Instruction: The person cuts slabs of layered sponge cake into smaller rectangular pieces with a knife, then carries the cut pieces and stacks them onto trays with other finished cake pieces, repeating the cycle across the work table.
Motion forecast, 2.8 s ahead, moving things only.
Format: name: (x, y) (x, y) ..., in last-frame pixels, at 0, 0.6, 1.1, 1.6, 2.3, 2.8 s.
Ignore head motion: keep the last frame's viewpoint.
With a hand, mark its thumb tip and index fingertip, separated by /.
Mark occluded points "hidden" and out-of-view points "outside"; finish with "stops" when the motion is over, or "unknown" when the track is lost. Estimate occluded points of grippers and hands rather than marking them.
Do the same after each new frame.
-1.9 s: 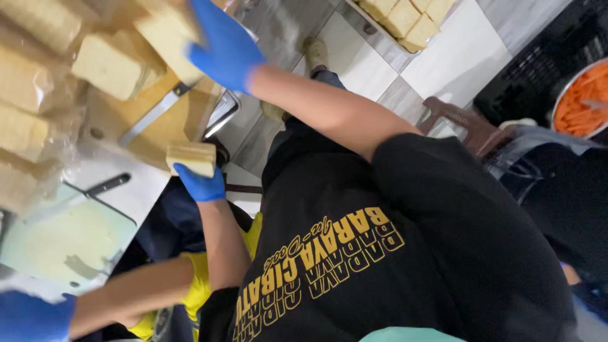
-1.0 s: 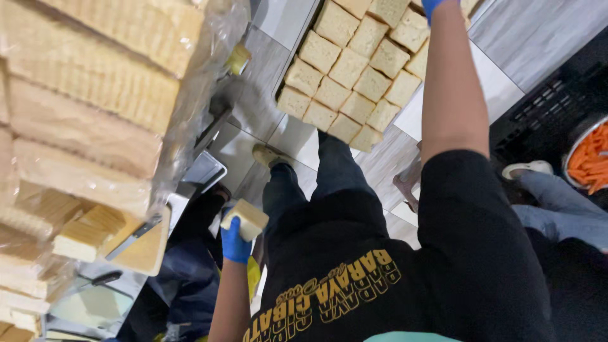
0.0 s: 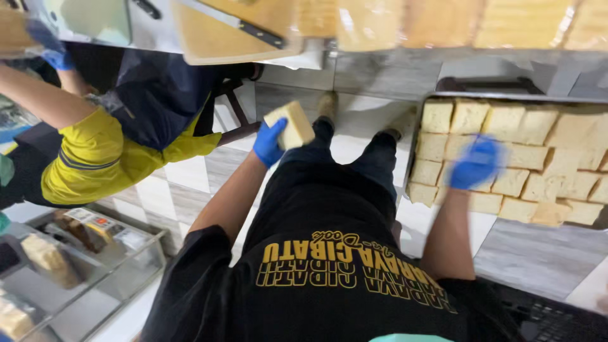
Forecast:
small stack of cake slices: (290, 125) outside (251, 94) (346, 236) (474, 325) (550, 305)
thick bunch of crusted cake slices: outside outside (290, 91) (385, 292) outside outside
left hand: (286, 119)/(288, 106) outside (235, 84)/(271, 71) (354, 247)/(371, 240) outside/(499, 334) (590, 310)/(596, 302)
right hand: (490, 126)/(489, 127) outside (300, 110)/(316, 65) (395, 319)/(413, 292) outside outside

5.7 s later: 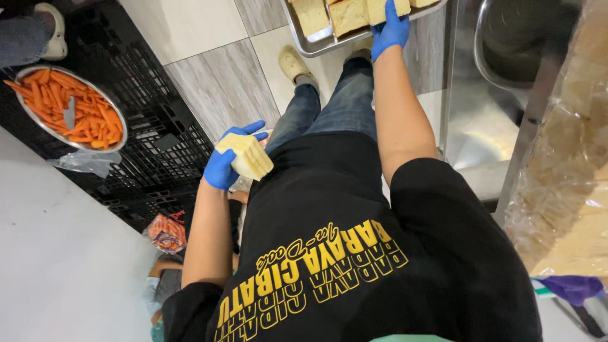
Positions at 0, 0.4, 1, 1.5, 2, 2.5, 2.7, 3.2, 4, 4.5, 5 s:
small stack of cake slices: (245, 156) (243, 134) (308, 50) outside outside outside stops
left hand: (232, 151)/(252, 134) (226, 129)/(236, 116) (243, 89)/(262, 76) (213, 118)/(233, 115) (229, 124)/(248, 120) (229, 128)/(246, 126) (234, 124)/(250, 124) (250, 134)/(261, 132) (253, 140)/(258, 139) (149, 115)/(164, 116) outside

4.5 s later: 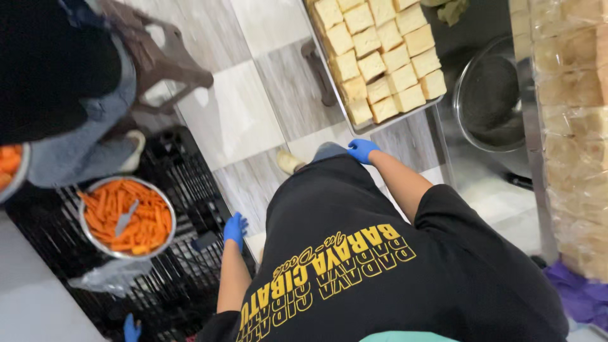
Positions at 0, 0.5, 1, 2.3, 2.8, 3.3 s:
left hand: (240, 199)/(245, 201) (230, 92)/(237, 99) outside outside outside outside
right hand: (334, 148)/(339, 142) (323, 106)/(331, 106) outside unknown

